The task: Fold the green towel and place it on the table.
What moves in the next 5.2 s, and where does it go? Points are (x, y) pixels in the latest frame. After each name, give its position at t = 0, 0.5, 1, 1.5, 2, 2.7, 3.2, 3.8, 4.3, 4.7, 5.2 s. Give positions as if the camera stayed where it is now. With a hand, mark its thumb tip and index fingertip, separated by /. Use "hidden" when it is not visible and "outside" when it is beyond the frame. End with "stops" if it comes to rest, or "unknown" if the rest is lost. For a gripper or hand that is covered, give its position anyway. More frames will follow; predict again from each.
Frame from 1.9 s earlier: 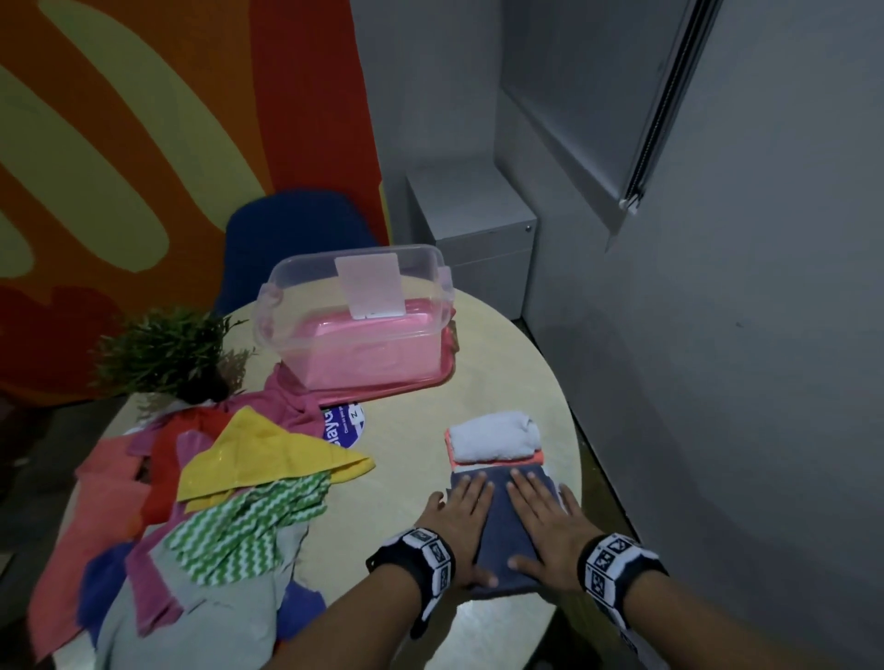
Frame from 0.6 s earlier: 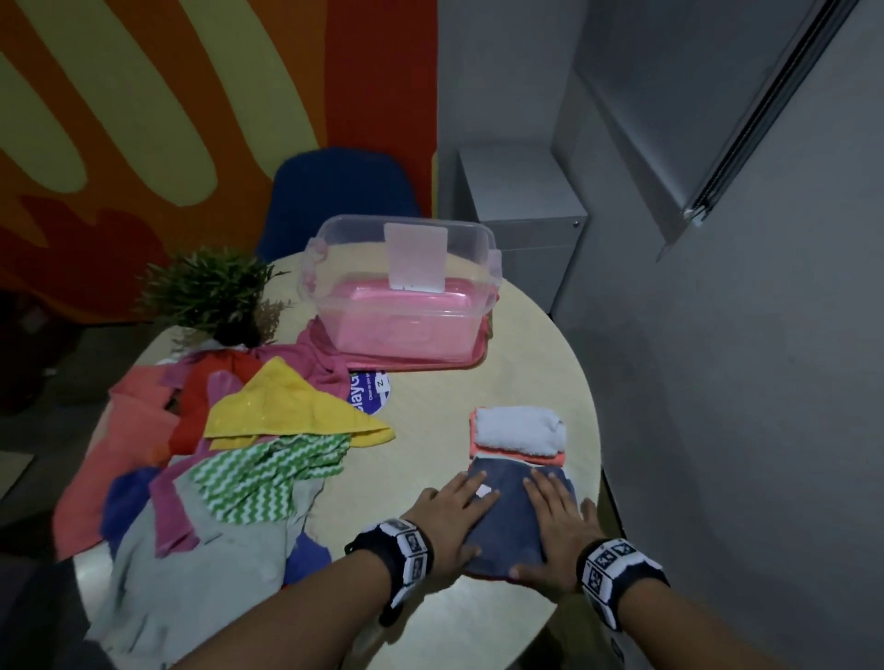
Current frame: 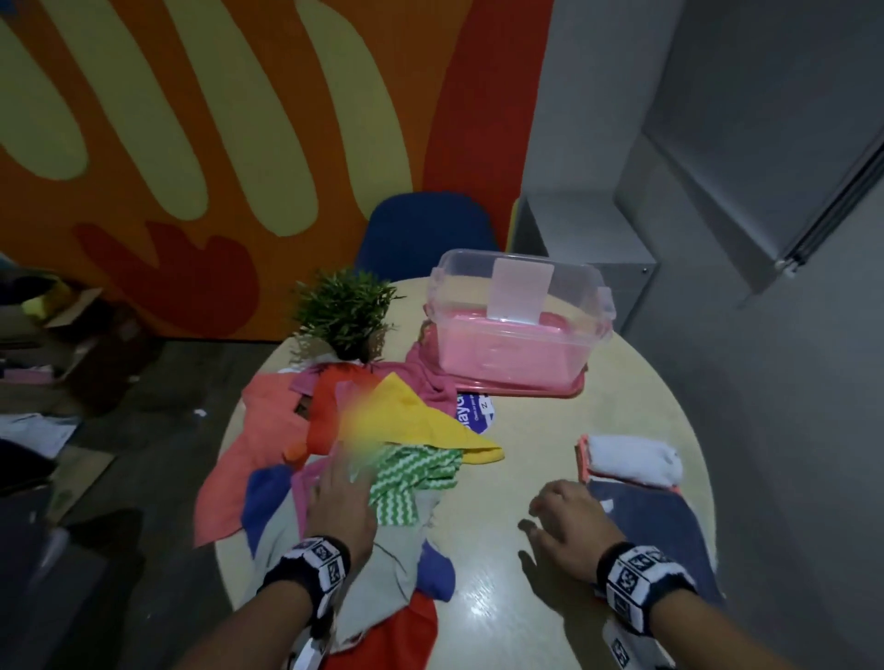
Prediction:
green and white zigzag towel: (407, 479) (415, 481) (439, 469) (430, 472) (438, 491) (515, 433) (505, 534) (508, 584) (503, 570) (498, 571) (524, 482)
left hand: (366, 526)/(372, 489) (393, 497)/(395, 497) (425, 464)/(442, 472) (446, 468)/(440, 440) (454, 432)/(457, 437) (432, 409)/(448, 399) (436, 562)/(446, 556) (438, 555)/(435, 558) (434, 520)/(442, 512) (436, 533)/(435, 517) (489, 473)/(476, 409)
right hand: (529, 521)/(530, 504) (499, 586)/(494, 555) (459, 509)/(460, 451) (455, 433)/(464, 452) (456, 449)/(464, 403) (599, 409)/(578, 398) (570, 578)/(556, 570) (579, 583)/(567, 570) (585, 542)/(574, 543) (573, 559)/(558, 531) (549, 458)/(533, 437)

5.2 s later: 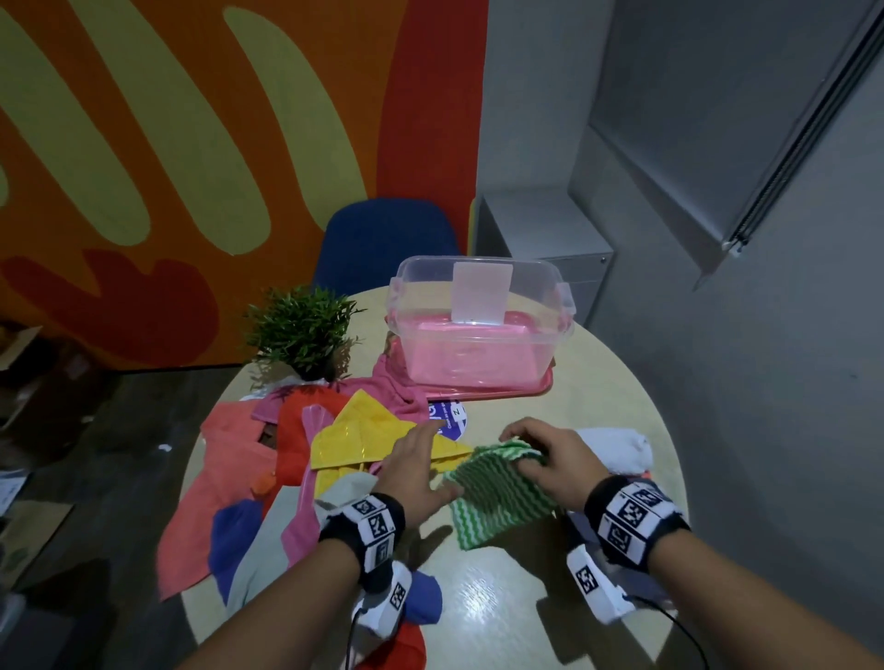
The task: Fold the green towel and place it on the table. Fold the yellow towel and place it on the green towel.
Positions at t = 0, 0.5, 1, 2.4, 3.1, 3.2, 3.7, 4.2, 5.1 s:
green and white zigzag towel: (497, 492) (482, 480) (498, 466) (493, 559) (484, 569) (482, 562) (501, 501) (516, 466) (519, 469)
left hand: (463, 485)/(445, 421) (482, 436)/(448, 457) (471, 469)/(466, 473) (473, 566)/(477, 520) (470, 557)/(453, 540) (467, 546)/(457, 533) (473, 495)/(476, 476) (494, 481)/(501, 452) (444, 453)/(453, 437)
right hand: (520, 464)/(502, 444) (526, 455)/(533, 447) (529, 480)/(537, 472) (520, 588)/(503, 523) (510, 571)/(516, 547) (502, 570)/(508, 543) (529, 499)/(540, 478) (551, 490)/(540, 470) (477, 478)/(478, 426)

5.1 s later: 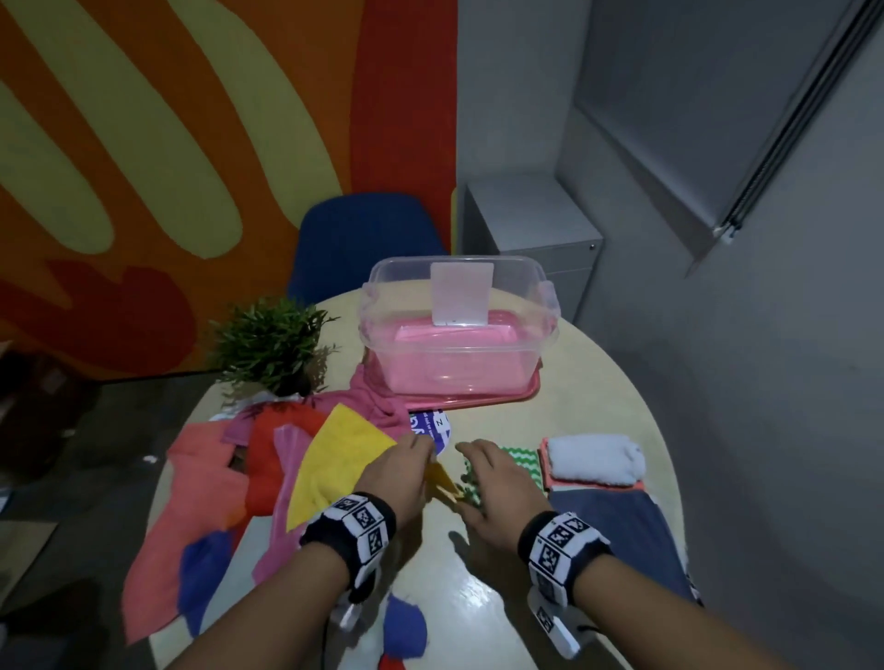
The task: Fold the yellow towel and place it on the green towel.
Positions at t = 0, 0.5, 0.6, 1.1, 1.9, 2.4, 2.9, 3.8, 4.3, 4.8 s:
yellow towel: (343, 460) (417, 450) (412, 447) (443, 426) (446, 555) (446, 542) (445, 543) (430, 519) (461, 496) (450, 495)
left hand: (421, 477)/(431, 459) (342, 450)/(372, 418) (329, 428)/(357, 404) (324, 434)/(350, 424) (361, 527)/(359, 512) (366, 490)/(369, 471) (361, 485)/(363, 484) (420, 450)/(422, 448) (408, 449)/(406, 435) (385, 411)/(400, 409)
right hand: (458, 503)/(457, 445) (477, 420)/(468, 414) (497, 393)/(501, 399) (537, 408)/(544, 424) (530, 526)/(525, 511) (540, 495)/(517, 478) (532, 495)/(519, 480) (435, 486)/(452, 446) (507, 425)/(519, 417) (524, 404)/(520, 390)

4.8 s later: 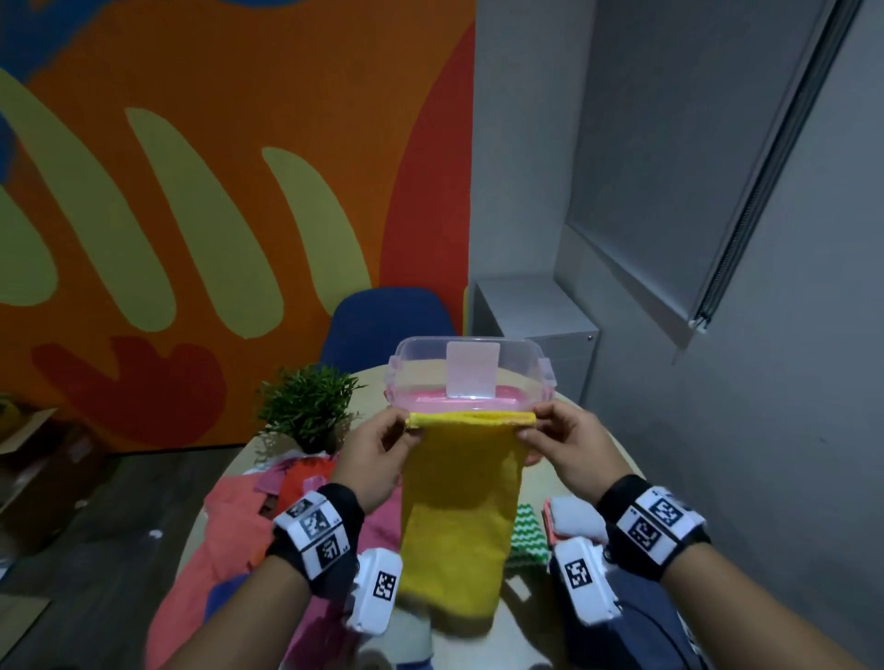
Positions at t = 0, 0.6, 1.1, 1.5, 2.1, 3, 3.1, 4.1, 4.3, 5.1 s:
yellow towel: (463, 511) (464, 612) (472, 664) (462, 640) (465, 626) (459, 619) (463, 628) outside outside outside
left hand: (414, 436)/(426, 433) outside outside/(433, 662) (416, 607)/(411, 575) (413, 598)/(420, 585) outside/(444, 655) outside/(442, 659) outside/(437, 667) outside/(436, 664) outside
right hand: (522, 436)/(518, 423) outside (512, 651)/(507, 627) (482, 594)/(487, 558) (485, 560)/(480, 539) outside/(496, 642) outside/(502, 650) outside (492, 655)/(475, 617) (462, 633)/(451, 620)

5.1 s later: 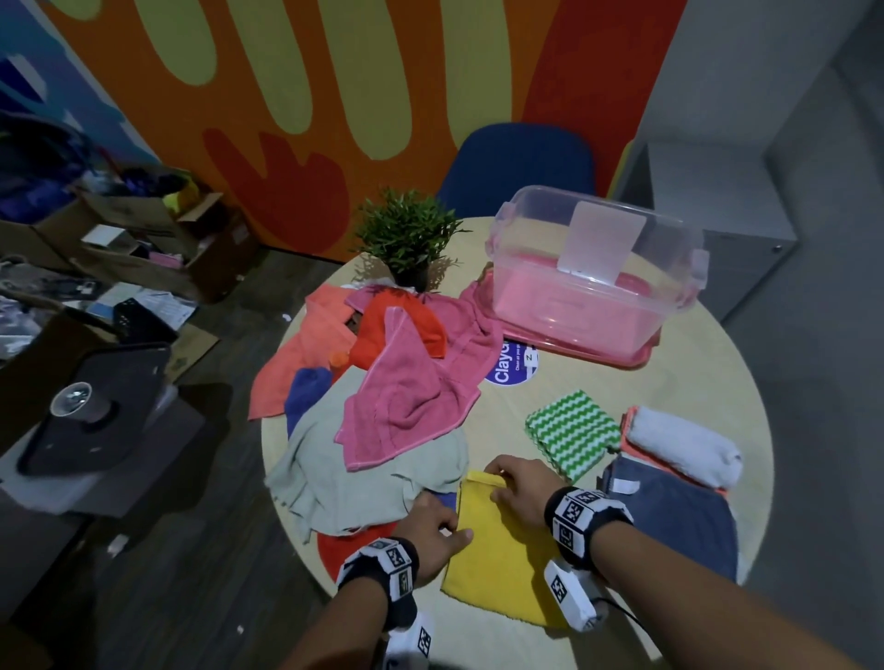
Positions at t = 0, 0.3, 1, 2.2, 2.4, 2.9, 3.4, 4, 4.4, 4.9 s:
yellow towel: (504, 555) (496, 560) (501, 545) (499, 532) (502, 533) (501, 532) stops
left hand: (472, 531)/(456, 534) (458, 557)/(444, 547) (465, 567)/(479, 499) (443, 589)/(461, 547) (442, 565)/(456, 543) (462, 505)/(464, 501) (469, 492)/(473, 485) (474, 475)/(471, 480) (455, 500)/(474, 487) (460, 522)/(507, 486)
right hand: (491, 488)/(486, 473) (500, 517)/(481, 480) (531, 587)/(525, 509) (520, 587)/(525, 537) (523, 627)/(526, 571) (544, 565)/(547, 547) (548, 557)/(548, 522) (547, 542)/(547, 509) (556, 526)/(549, 502) (521, 550)/(510, 509)

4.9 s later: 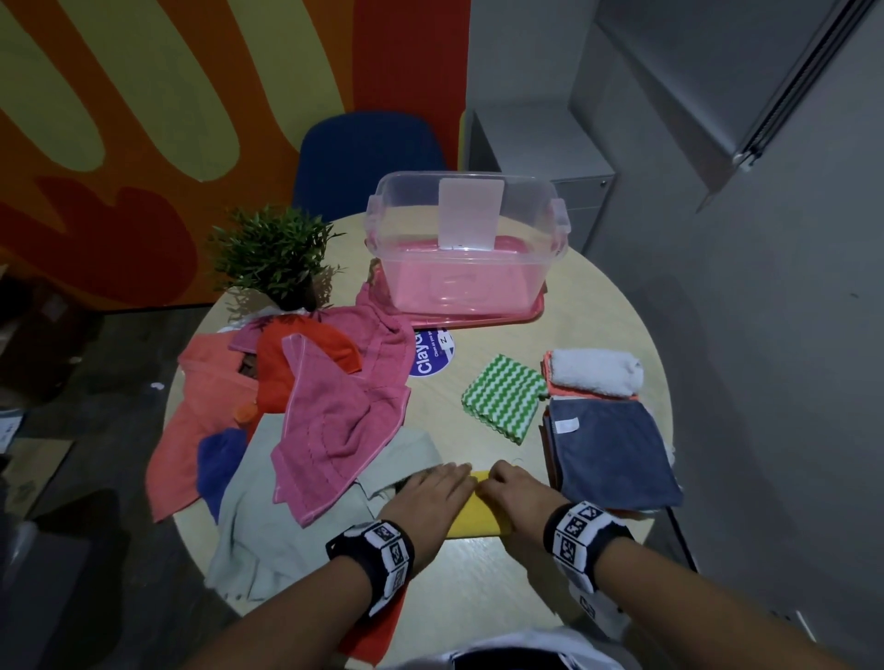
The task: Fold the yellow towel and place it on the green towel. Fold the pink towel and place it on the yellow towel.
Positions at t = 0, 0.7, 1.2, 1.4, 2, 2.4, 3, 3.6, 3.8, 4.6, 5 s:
green and white zigzag towel: (504, 398) (504, 398) (504, 398) (504, 398) (504, 398) (504, 398) (504, 398) (504, 398) (504, 398) (490, 387) (458, 410)
yellow towel: (475, 508) (476, 509) (479, 470) (494, 435) (603, 352) (599, 364) (597, 371) stops
pink towel: (331, 428) (331, 428) (331, 428) (331, 428) (331, 428) (331, 428) (331, 428) (331, 428) (331, 428) (331, 428) (326, 402)
left hand: (436, 524)/(467, 470) (424, 531)/(443, 472) (443, 466)/(462, 436) (453, 420)/(471, 405) (556, 348)/(567, 325) (556, 362)/(559, 337) (575, 373)/(580, 342) (573, 382)/(577, 350) (573, 382)/(578, 349) (427, 419)/(424, 402) (354, 449)/(365, 443)
right hand: (500, 522)/(477, 489) (514, 517)/(508, 483) (509, 481)/(500, 443) (527, 442)/(521, 428) (640, 350)/(641, 327) (632, 366)/(633, 329) (620, 382)/(611, 345) (613, 388)/(601, 351) (612, 389)/(601, 351) (505, 403)/(500, 393) (427, 452)/(417, 430)

